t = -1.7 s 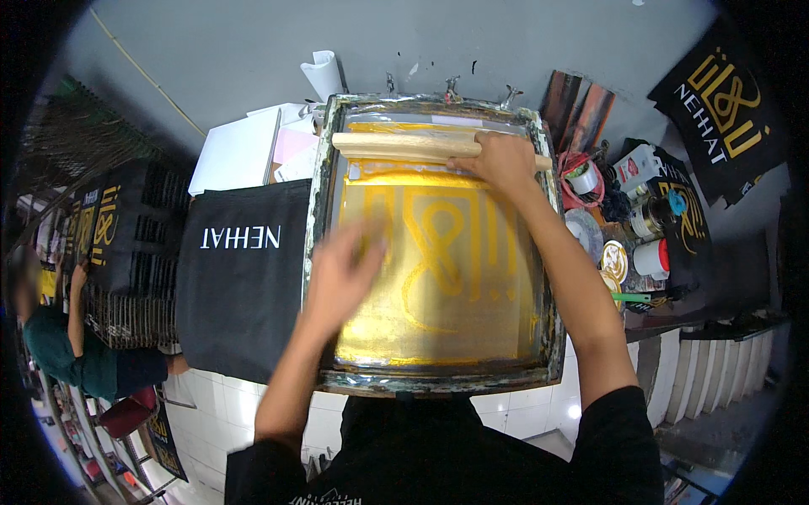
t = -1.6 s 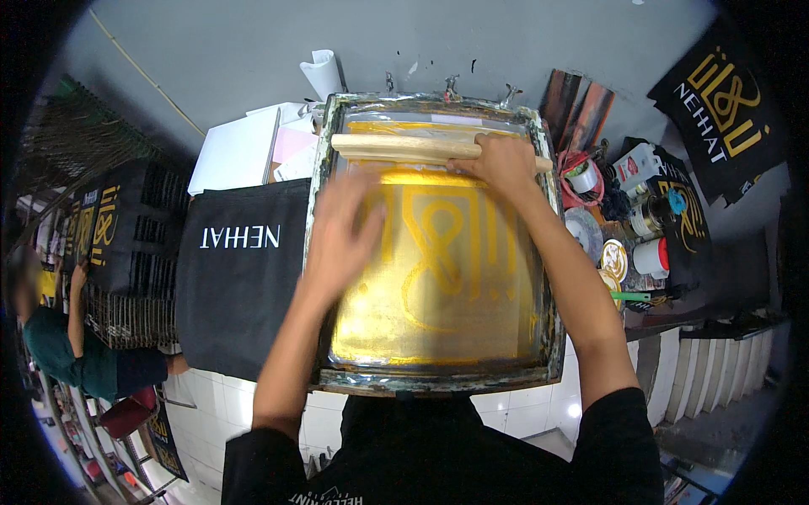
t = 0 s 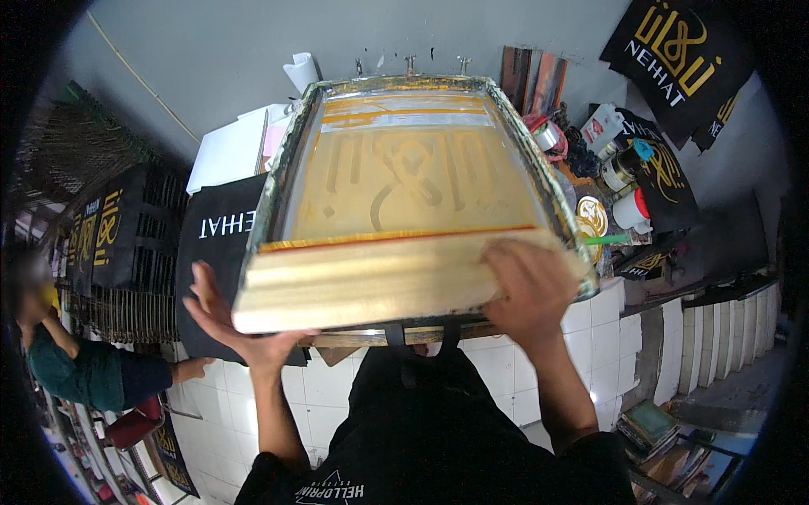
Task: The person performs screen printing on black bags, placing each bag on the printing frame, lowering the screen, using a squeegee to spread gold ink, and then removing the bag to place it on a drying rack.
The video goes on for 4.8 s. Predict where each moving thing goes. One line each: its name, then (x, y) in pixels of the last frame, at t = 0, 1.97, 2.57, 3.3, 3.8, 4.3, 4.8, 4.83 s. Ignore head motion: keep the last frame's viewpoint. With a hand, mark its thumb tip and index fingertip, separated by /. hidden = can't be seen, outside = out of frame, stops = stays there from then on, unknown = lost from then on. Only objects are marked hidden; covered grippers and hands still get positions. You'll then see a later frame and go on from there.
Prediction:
wooden squeegee: (404, 280) hidden hidden hidden hidden hidden (424, 275) (421, 273)
black NEHHAT tote bag: (417, 336) (207, 284) (107, 220) stops
black NEHHAT tote bag: (221, 259) (221, 259) (382, 244) (419, 224) (429, 216) (444, 204) stops
left hand: (324, 330)/(194, 295) (244, 273)/(247, 281) (475, 264)/(468, 220) (492, 152)/(452, 111) unknown

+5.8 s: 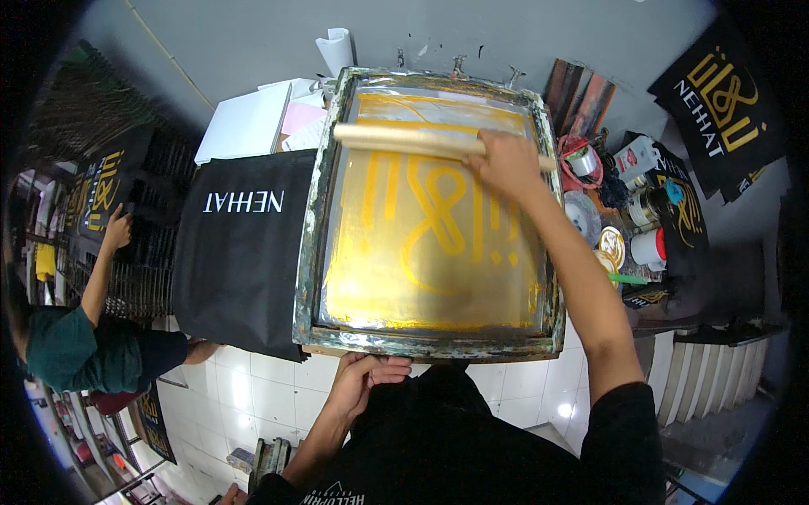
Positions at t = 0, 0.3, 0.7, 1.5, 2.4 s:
wooden squeegee: (440, 144) (440, 107) (435, 124) (430, 277) (441, 274)
hinged printing screen frame: (432, 217) (432, 217) (432, 217) (432, 217) (465, 160)
left hand: (381, 360)/(395, 351) (383, 353)/(402, 352) (380, 131)/(376, 107) (360, 282)/(358, 263) (290, 318)/(158, 268)
right hand: (470, 163)/(483, 144) (465, 121)/(481, 101) (451, 145)/(485, 128) (467, 290)/(493, 274) (575, 276)/(588, 252)

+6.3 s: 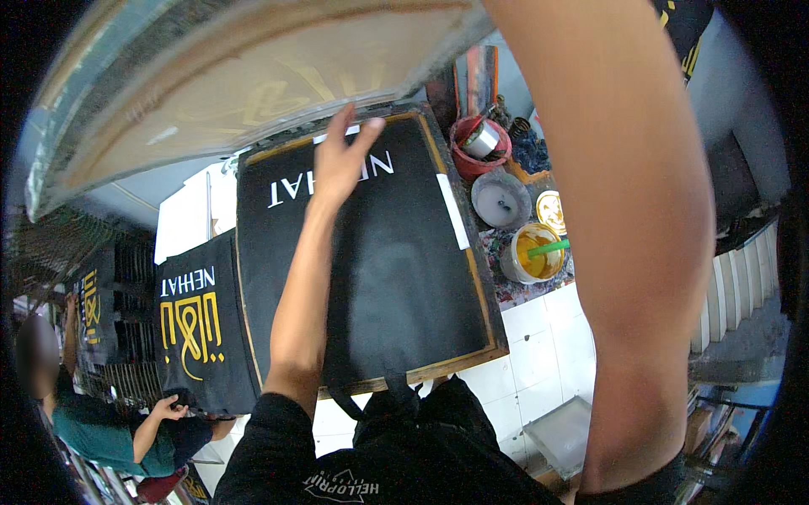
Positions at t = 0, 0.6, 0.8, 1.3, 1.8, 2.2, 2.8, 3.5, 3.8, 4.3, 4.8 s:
wooden squeegee: hidden (351, 321) (347, 305) (349, 304) (318, 154) (325, 154) (293, 131) (250, 242) (248, 250) (243, 271) (174, 313)
hinged printing screen frame: (247, 76) (355, 241) stops
green-handled spatula: (546, 249) (546, 249) (546, 249) (546, 249) (546, 249) (546, 249) (546, 249) (546, 249) (554, 257) (578, 253) (569, 263)
left hand: (381, 126)/(357, 106) (332, 386)/(346, 386) (337, 384)/(348, 382) (335, 393)/(348, 384) (330, 397)/(353, 387) (278, 348)/(292, 347) (252, 204)/(245, 195) (253, 294)/(254, 276) (252, 308)/(250, 286) (247, 324)/(247, 300) (186, 360)/(183, 338)
right hand: outside (393, 327)/(395, 310) (390, 315)/(400, 297) (393, 305)/(390, 289) (346, 160)/(353, 130) (346, 160)/(359, 135) (463, 88)/(472, 48) (577, 228)/(578, 216) (561, 247)/(568, 240) (602, 253)/(604, 256) (594, 272)/(593, 272)

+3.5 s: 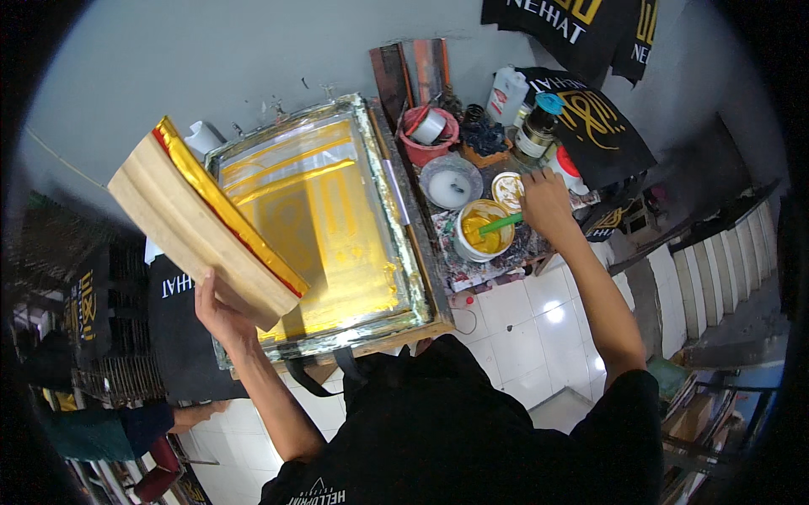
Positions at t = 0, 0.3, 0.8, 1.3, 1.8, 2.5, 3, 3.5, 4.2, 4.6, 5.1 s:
wooden squeegee: (209, 227) (204, 232) (200, 250) (147, 289) (125, 310) (159, 245) (199, 216) (191, 210) (187, 206) (115, 239) (128, 227)
green-handled spatula: (499, 223) (500, 231) (523, 224) (500, 228) (262, 284) (318, 283) (306, 273) (268, 253) (145, 180) (269, 176) (261, 219)
left hand: (209, 271)/(213, 258) (206, 280)/(208, 264) (201, 294)/(205, 277) (154, 328)/(154, 311) (136, 343)/(137, 327) (163, 280)/(168, 265) (196, 236)/(203, 226) (202, 242)/(205, 231) (206, 256)/(207, 245) (144, 292)/(143, 276) (160, 272)/(154, 253)
right hand: (527, 202)/(528, 190) (514, 223)/(524, 217) (560, 226)/(564, 230) (544, 242)/(544, 244) (319, 296)/(309, 290) (395, 285)/(402, 284) (364, 307)/(369, 306) (321, 289)/(326, 293) (233, 204)/(242, 210) (335, 200)/(336, 184) (313, 245)/(315, 230)

